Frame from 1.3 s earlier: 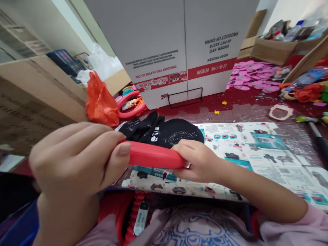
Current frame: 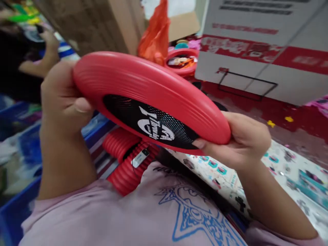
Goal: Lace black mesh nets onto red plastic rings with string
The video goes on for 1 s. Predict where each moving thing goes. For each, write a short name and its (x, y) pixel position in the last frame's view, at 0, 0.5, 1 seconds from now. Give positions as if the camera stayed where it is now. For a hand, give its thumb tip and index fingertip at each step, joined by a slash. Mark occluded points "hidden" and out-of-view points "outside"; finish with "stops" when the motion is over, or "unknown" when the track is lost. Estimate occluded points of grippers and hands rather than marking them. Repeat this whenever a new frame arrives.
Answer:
red plastic ring with black mesh net: (151, 106) (66, 161) (120, 149)
right hand: (191, 142)/(196, 124) (144, 144)/(140, 128) (157, 143)/(154, 131)

